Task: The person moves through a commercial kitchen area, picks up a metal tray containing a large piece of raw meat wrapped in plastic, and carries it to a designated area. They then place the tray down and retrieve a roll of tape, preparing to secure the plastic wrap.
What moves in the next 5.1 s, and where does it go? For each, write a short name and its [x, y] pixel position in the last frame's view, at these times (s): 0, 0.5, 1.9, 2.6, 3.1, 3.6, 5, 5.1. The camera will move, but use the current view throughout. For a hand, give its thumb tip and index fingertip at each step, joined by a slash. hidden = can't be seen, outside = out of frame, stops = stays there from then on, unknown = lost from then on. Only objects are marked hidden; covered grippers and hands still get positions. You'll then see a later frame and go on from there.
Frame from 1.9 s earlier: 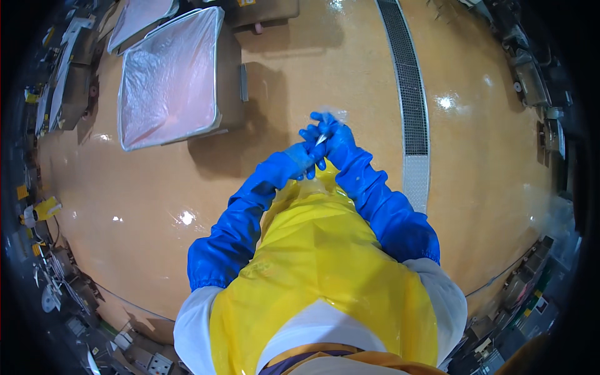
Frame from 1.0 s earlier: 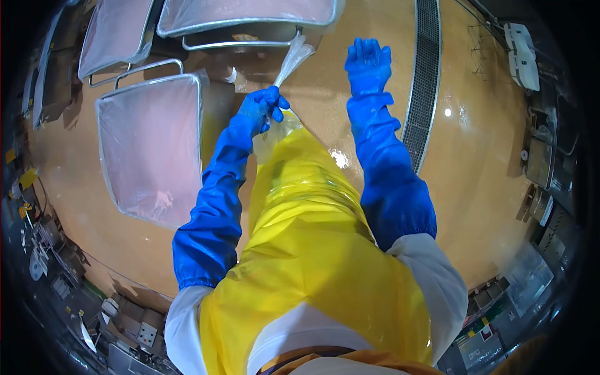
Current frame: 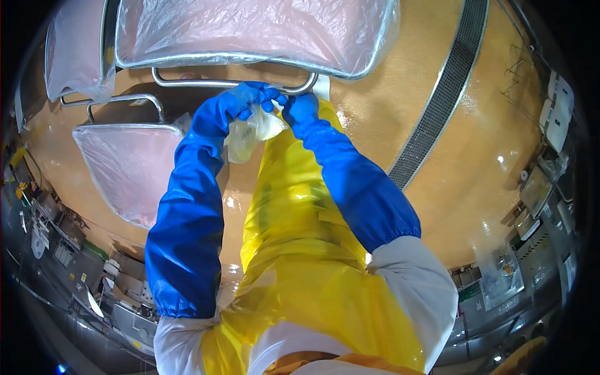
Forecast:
clear plastic bag with round yellow tag: [268, 122] [280, 110] [298, 119] [193, 75] stops
clear plastic bag with round yellow tag: [241, 141] hidden [285, 148] [276, 135] [221, 136] [204, 139] [182, 136] [179, 130]
left hand: [270, 97]/[280, 95] [287, 104]/[289, 97] [305, 115]/[302, 101] [242, 108]/[247, 104] [187, 127]/[202, 114] [160, 147]/[168, 137] [159, 125]/[172, 126] [159, 123]/[172, 122]
right hand: [281, 102]/[283, 100] [282, 108]/[276, 101] [305, 109]/[306, 101] [311, 109]/[313, 98] [223, 138]/[208, 103] [181, 138]/[189, 127] [131, 93]/[132, 103] [120, 84]/[119, 96]

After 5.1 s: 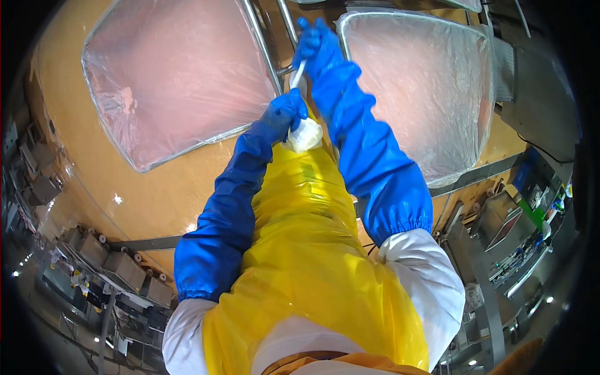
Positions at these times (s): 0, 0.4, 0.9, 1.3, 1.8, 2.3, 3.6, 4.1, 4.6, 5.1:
clear plastic bag with round yellow tag: [304, 129] [300, 99] [281, 98] [280, 107] [296, 76] [290, 77] [305, 83] [302, 80] [307, 79] [306, 83]
clear plastic bag with round yellow tag: hidden hidden [295, 88] [292, 93] [315, 104] [319, 86] [320, 89] [320, 83] hidden hidden
left hand: [295, 98]/[301, 113] [287, 71]/[300, 83] [281, 59]/[292, 61] [296, 72]/[299, 79] [309, 82]/[304, 73] [304, 72]/[306, 69] [299, 79]/[301, 76] [301, 71]/[301, 71] [296, 71]/[298, 70] [312, 78]/[311, 71]
right hand: [318, 25]/[303, 25] [311, 52]/[316, 39] [297, 56]/[291, 51] [278, 78]/[276, 83] [302, 81]/[307, 78] [309, 62]/[289, 58] [301, 68]/[288, 67] [305, 69]/[296, 67] [303, 69]/[298, 64] [303, 68]/[301, 53]

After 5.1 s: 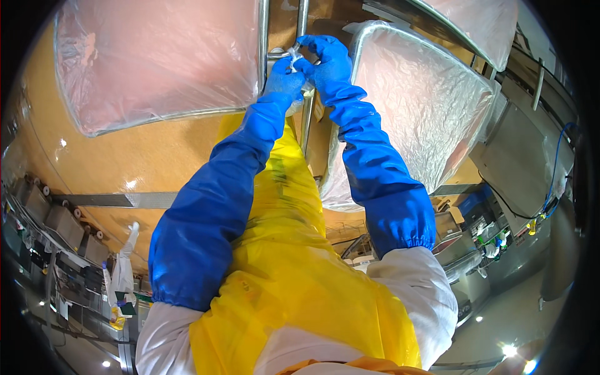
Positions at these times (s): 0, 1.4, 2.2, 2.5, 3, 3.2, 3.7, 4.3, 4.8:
clear plastic bag with round yellow tag: [298, 80] [330, 69] stops
clear plastic bag with round yellow tag: hidden [201, 142] [64, 143] [58, 105] [49, 107] [43, 105] hidden hidden hidden
left hand: [304, 72]/[304, 63] [150, 105]/[176, 95] [49, 155]/[52, 143] [62, 152]/[64, 148] [68, 166]/[80, 151] [61, 162]/[72, 147] [31, 119]/[47, 109] unknown
right hand: [299, 59]/[304, 42] [251, 83]/[264, 54] [64, 127]/[71, 116] [48, 100]/[52, 88] [40, 101]/[44, 91] [35, 102]/[39, 90] unknown

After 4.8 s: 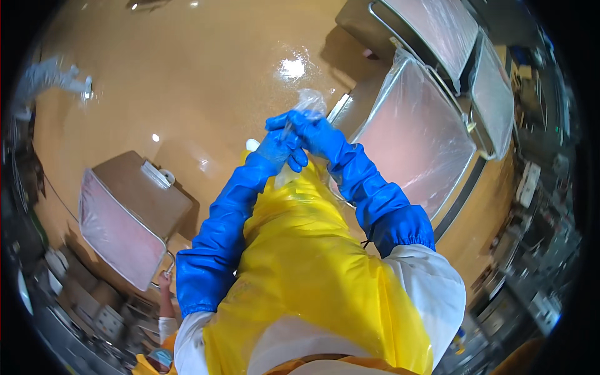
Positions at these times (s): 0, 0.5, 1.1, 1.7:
clear plastic bag with round yellow tag: [294, 150] [308, 73] [338, 8] [327, 8]
left hand: [300, 130]/[306, 142] [343, 62]/[330, 78] [366, 7]/[357, 15] [359, 13]/[354, 18]
right hand: [295, 116]/[276, 121] [387, 56]/[381, 47] [369, 36]/[376, 42] [340, 23]/[339, 25]

